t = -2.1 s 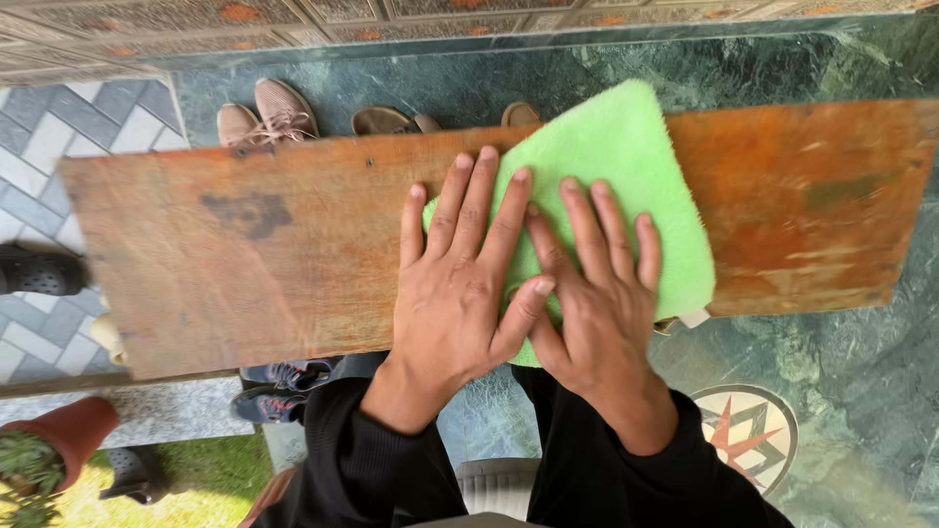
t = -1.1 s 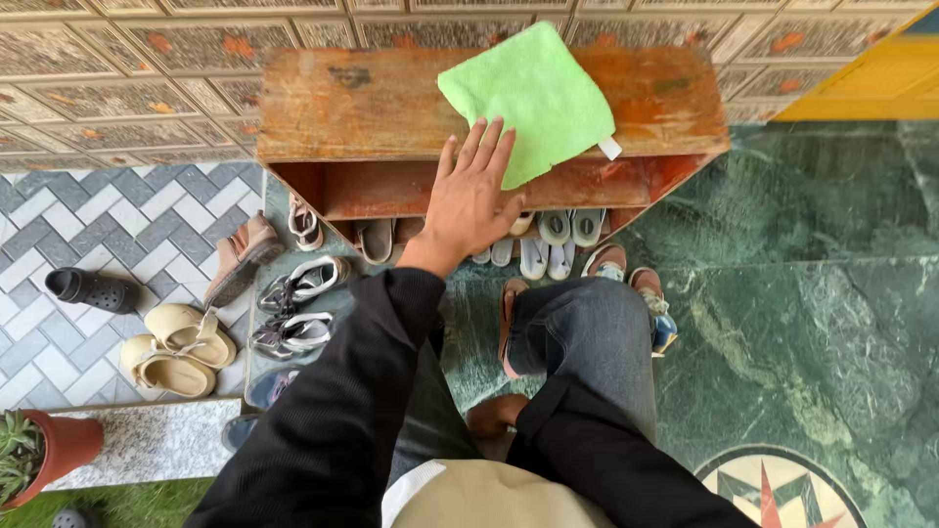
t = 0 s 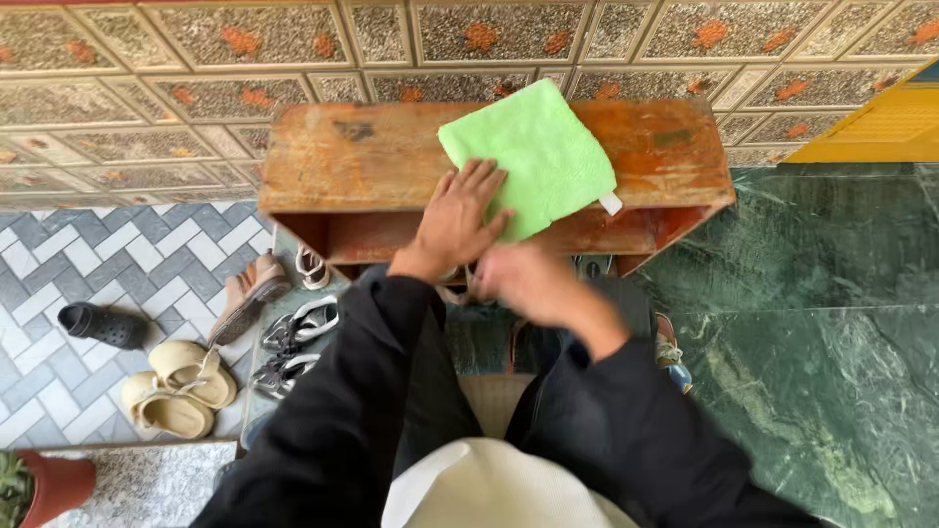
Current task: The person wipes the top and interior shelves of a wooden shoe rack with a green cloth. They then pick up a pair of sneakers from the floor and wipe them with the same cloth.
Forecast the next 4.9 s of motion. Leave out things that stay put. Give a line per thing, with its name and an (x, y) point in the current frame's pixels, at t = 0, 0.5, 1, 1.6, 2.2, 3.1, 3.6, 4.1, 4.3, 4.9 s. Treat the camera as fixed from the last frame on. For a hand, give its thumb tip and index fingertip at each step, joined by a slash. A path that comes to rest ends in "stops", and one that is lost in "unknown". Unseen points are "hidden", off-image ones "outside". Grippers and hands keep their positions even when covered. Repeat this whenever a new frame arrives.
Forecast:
green cloth: (530, 157) (530, 175) (572, 145) (643, 149) (675, 132) (553, 173) (622, 154) (581, 155) (580, 155) (554, 163)
left hand: (507, 212)/(499, 169) (435, 170)/(424, 139) (437, 165)/(429, 134) (449, 156)/(426, 110) (448, 155)/(423, 112) (446, 155)/(422, 111) (449, 158)/(426, 116) (447, 154)/(424, 111) (494, 150)/(468, 104) (516, 186)/(505, 142)
right hand: (494, 284)/(492, 289) (482, 183)/(488, 145) (516, 136)/(531, 102) (589, 133)/(608, 100) (614, 115)/(633, 84) (502, 167)/(512, 127) (565, 140)/(582, 103) (522, 146)/(536, 109) (528, 147)/(539, 106) (611, 128)/(622, 102)

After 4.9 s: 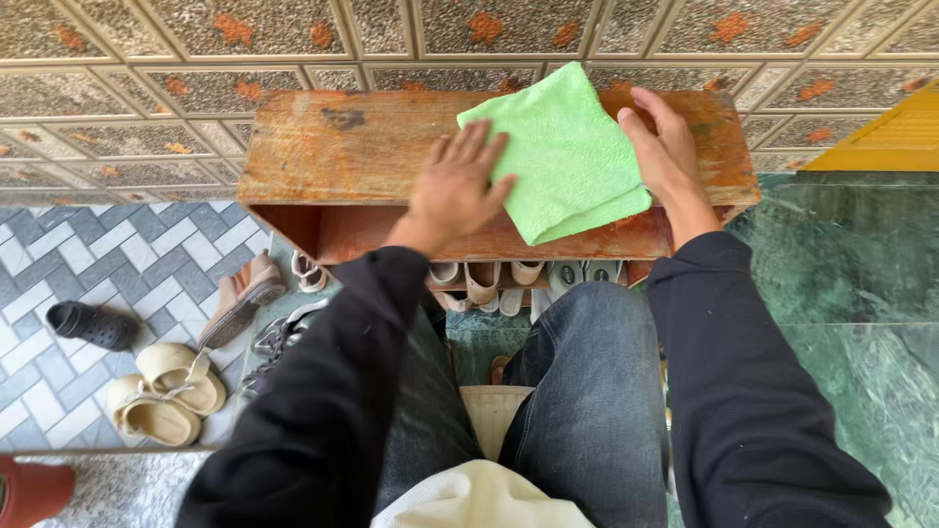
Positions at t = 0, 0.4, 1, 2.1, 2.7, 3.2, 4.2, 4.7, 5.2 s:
green cloth: (558, 153) (549, 153) (305, 132) (383, 143) (277, 171) (431, 175) (279, 174) (490, 182) (538, 238)
left hand: (517, 177)/(505, 130) (567, 126)/(539, 88) (317, 118)/(278, 82) (435, 109)/(397, 73) (335, 127)/(282, 95) (497, 176)/(463, 116) (343, 140)/(287, 101) (554, 188)/(545, 159) (500, 221)/(498, 175)
right hand: (620, 116)/(632, 88) (589, 153)/(611, 102) (589, 141)/(614, 97) (595, 143)/(612, 102) (595, 142)/(613, 103) (597, 140)/(615, 100) (596, 144)/(615, 104) (595, 151)/(616, 113) (547, 229)/(592, 169)

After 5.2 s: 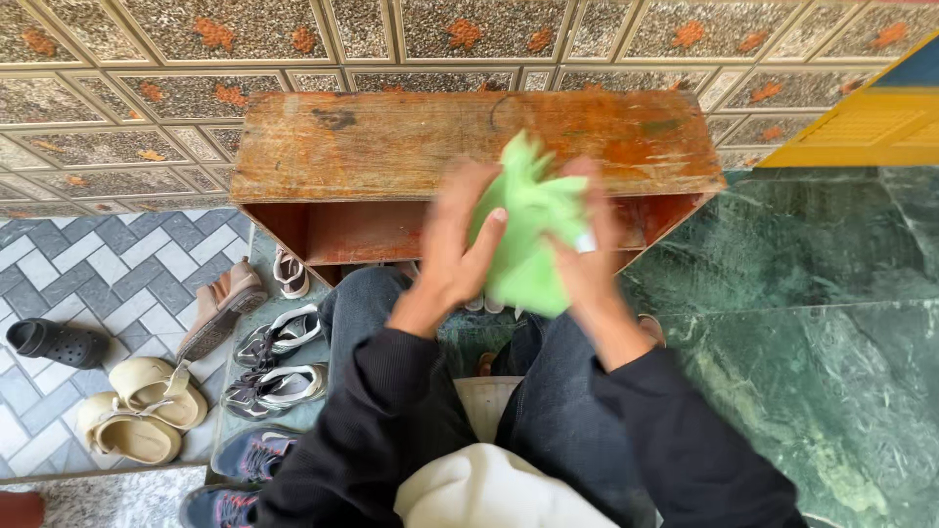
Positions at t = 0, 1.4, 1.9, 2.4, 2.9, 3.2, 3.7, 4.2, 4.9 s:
green cloth: (528, 227) (585, 143) (576, 142) (499, 287) (566, 201) (574, 204) (451, 211) (525, 207) (591, 200)
left hand: (492, 211)/(488, 168) (414, 179)/(424, 153) (401, 192)/(420, 166) (420, 225)/(430, 196) (448, 239)/(442, 223) (454, 237)/(450, 219) (444, 225)/(443, 212) (449, 224)/(425, 192) (449, 221)/(428, 194)
right hand: (536, 219)/(576, 160) (611, 197)/(597, 149) (601, 180)/(598, 157) (536, 303)/(540, 297) (518, 230)/(538, 194) (553, 188)/(576, 164) (439, 227)/(434, 196) (499, 182)/(503, 173) (567, 182)/(580, 157)

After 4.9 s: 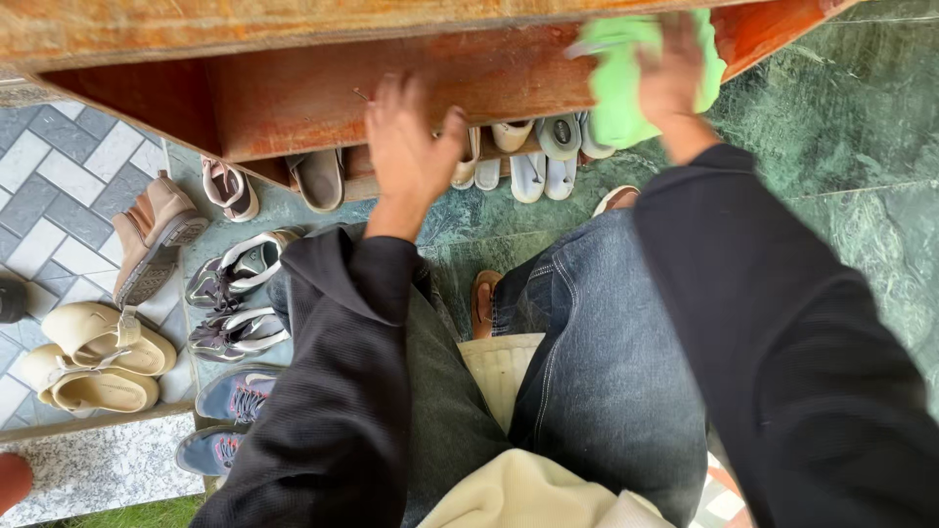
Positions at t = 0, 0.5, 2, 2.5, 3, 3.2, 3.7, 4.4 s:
green cloth: (650, 73) (502, 104) outside outside outside outside (126, 36) outside
left hand: (451, 111)/(417, 69) (475, 123)/(450, 81) outside outside outside outside (124, 79)/(122, 67) outside
right hand: (617, 46)/(638, 3) (474, 103)/(481, 59) outside outside outside outside outside outside

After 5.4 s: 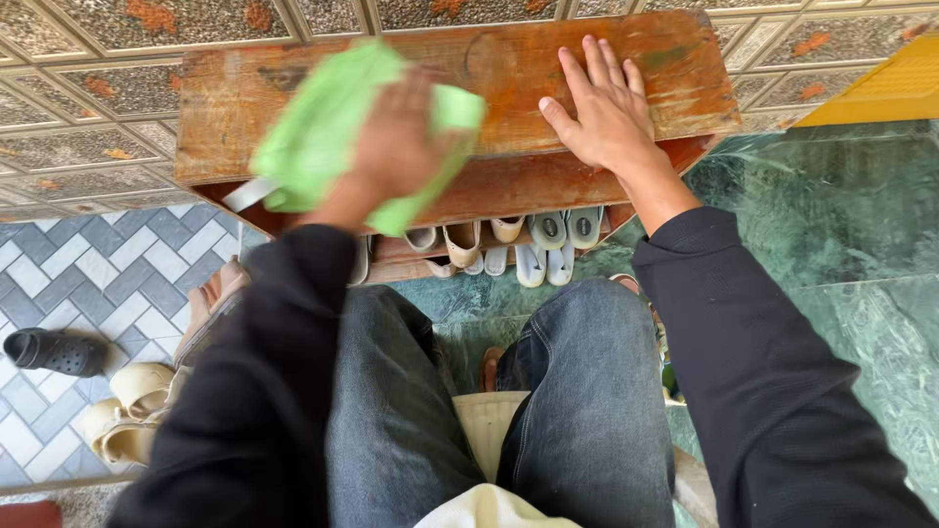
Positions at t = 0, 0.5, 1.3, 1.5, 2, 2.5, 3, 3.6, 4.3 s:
green cloth: (367, 135) (330, 103) (429, 128) (271, 117) (434, 121) (286, 115) (197, 151) (533, 70) (488, 100)
left hand: (452, 133)/(424, 80) (442, 59)/(403, 13) (512, 130)/(517, 91) (335, 84)/(332, 41) (522, 114)/(527, 66) (375, 82)/(330, 34) (277, 103)/(233, 51) outside (367, 100)/(342, 52)
right hand: (549, 105)/(568, 50) (550, 104)/(571, 50) (549, 108)/(568, 52) (548, 106)/(568, 51) (546, 111)/(567, 54) (546, 109)/(568, 55) (543, 109)/(566, 54) (550, 114)/(568, 49) (463, 89)/(470, 46)

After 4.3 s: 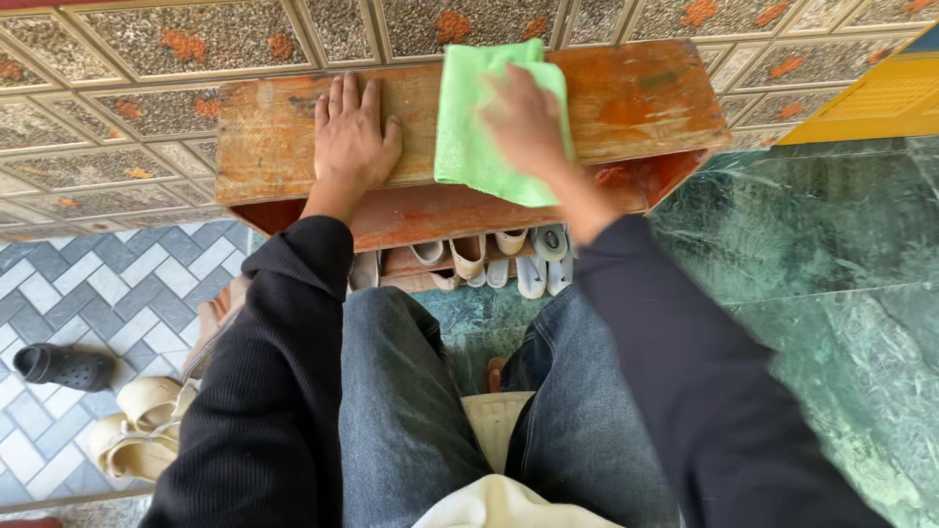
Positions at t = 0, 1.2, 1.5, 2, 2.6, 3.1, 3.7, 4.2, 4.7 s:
green cloth: (502, 123) (602, 207) (521, 240) (478, 278) (458, 276) (379, 294) (488, 252) (569, 235) (552, 239)
pair of dark brown sandals: (365, 270) (365, 270) (366, 272) (368, 274) (373, 282) (270, 335) (194, 265) stops
left hand: (391, 124)/(368, 81) (425, 251)/(432, 243) (400, 262)/(389, 262) (414, 253)/(396, 240) (386, 266)/(385, 265) (248, 339)/(250, 335) (287, 277)/(294, 272) (477, 265)/(485, 226) (498, 248)/(499, 227)
right hand: (479, 113)/(485, 75) (623, 197)/(623, 181) (526, 234)/(516, 221) (475, 257)/(468, 247) (456, 259)/(447, 252) (374, 272)/(365, 266) (498, 231)/(498, 216) (591, 217)/(593, 205) (571, 215)/(577, 201)

